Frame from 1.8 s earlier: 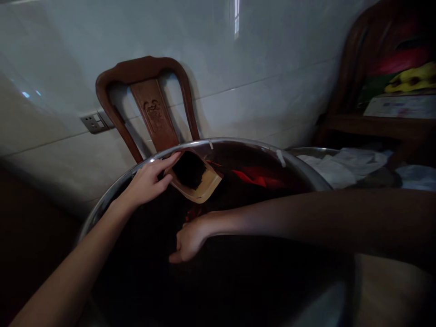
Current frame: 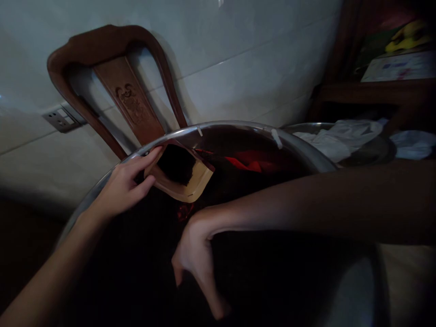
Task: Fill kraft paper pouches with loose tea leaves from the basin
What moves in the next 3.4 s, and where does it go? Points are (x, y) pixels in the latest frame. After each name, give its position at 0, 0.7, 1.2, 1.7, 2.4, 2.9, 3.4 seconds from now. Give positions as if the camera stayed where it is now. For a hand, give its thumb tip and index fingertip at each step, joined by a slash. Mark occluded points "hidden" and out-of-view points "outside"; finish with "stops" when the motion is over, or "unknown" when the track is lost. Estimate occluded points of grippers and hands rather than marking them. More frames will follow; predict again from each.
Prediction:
kraft paper pouch: (180, 173) (182, 172) (174, 160) (184, 179) stops
handful of dark tea leaves: hidden (181, 277) (169, 222) hidden hidden hidden hidden
right hand: (225, 315)/(180, 288) (213, 301)/(177, 290) (198, 244)/(163, 235) (175, 181)/(167, 164) (179, 182)/(186, 185) (177, 185)/(185, 189) (181, 175)/(182, 174)

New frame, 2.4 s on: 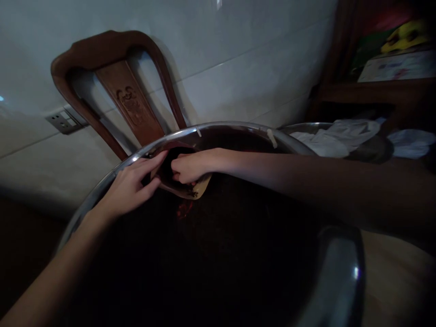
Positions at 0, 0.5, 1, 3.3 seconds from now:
right hand: (178, 181)/(184, 184) (175, 184)/(184, 188) (179, 174)/(180, 174) (197, 247)/(213, 224)

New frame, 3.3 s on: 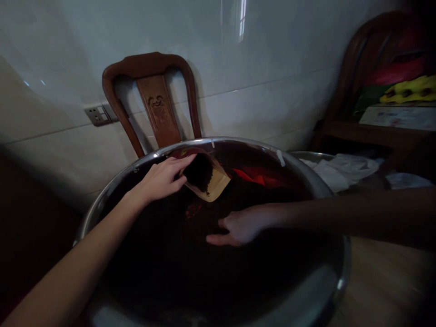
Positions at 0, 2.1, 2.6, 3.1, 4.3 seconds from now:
kraft paper pouch: (205, 177) (204, 177) (202, 176) (204, 183) (194, 167)
left hand: (184, 177)/(195, 155) (184, 177)/(195, 155) (181, 175)/(192, 154) (179, 174)/(195, 153) (169, 161)/(188, 145)
right hand: (208, 238)/(220, 225) (206, 255)/(191, 225) (183, 171)/(189, 157) (192, 180)/(189, 176) (198, 175)/(192, 167)

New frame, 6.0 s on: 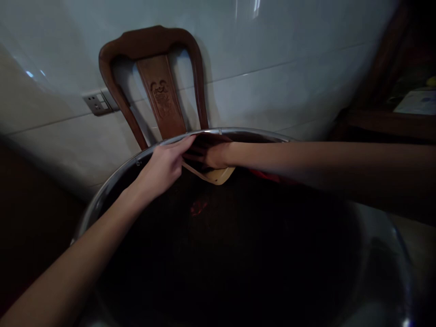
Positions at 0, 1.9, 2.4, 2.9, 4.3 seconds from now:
kraft paper pouch: (208, 163) (208, 160) (210, 159) (207, 147) (209, 164)
handful of dark tea leaves: hidden (222, 284) (215, 271) hidden hidden
left hand: (178, 157)/(201, 136) (179, 154)/(198, 134) (183, 153)/(200, 135) (185, 155)/(202, 137) (188, 154)/(202, 137)

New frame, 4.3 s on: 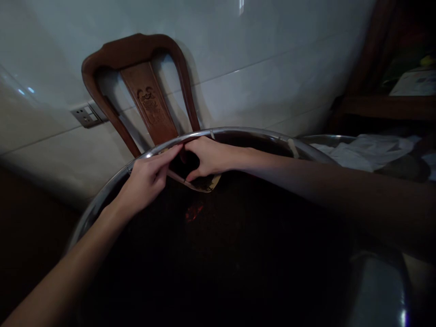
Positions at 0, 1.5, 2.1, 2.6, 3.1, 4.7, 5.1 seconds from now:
kraft paper pouch: (193, 173) (192, 171) (195, 173) (197, 163) (193, 164) stops
left hand: (170, 165)/(184, 146) (172, 167)/(188, 150) (171, 165)/(184, 148) (169, 163)/(182, 142) (165, 161)/(177, 142) (159, 162)/(173, 142) (159, 162)/(174, 142)
right hand: (188, 181)/(182, 161) (198, 183)/(193, 187) (203, 184)/(183, 168) (202, 175)/(183, 167) (205, 174)/(195, 171) unknown

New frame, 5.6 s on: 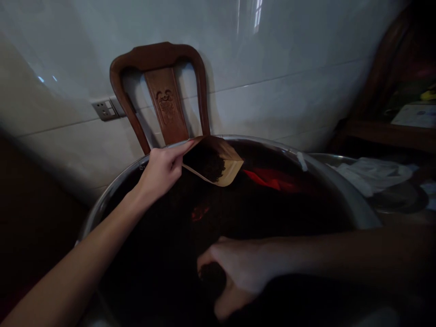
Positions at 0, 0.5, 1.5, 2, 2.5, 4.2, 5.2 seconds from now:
kraft paper pouch: (211, 162) (201, 150) (200, 162) (201, 161) (202, 159) (193, 160) (190, 156)
handful of dark tea leaves: (213, 280) (211, 164) hidden hidden hidden hidden hidden
left hand: (180, 157)/(197, 140) (180, 158)/(196, 138) (174, 151)/(186, 137) (172, 154)/(188, 137) (173, 150)/(187, 140) (169, 151)/(183, 139) (157, 150)/(171, 140)
right hand: outside/(202, 284) (202, 189)/(193, 178) (200, 160)/(197, 162) (204, 185)/(196, 180) (198, 159)/(188, 161) (208, 180)/(197, 174) (214, 168)/(213, 167)

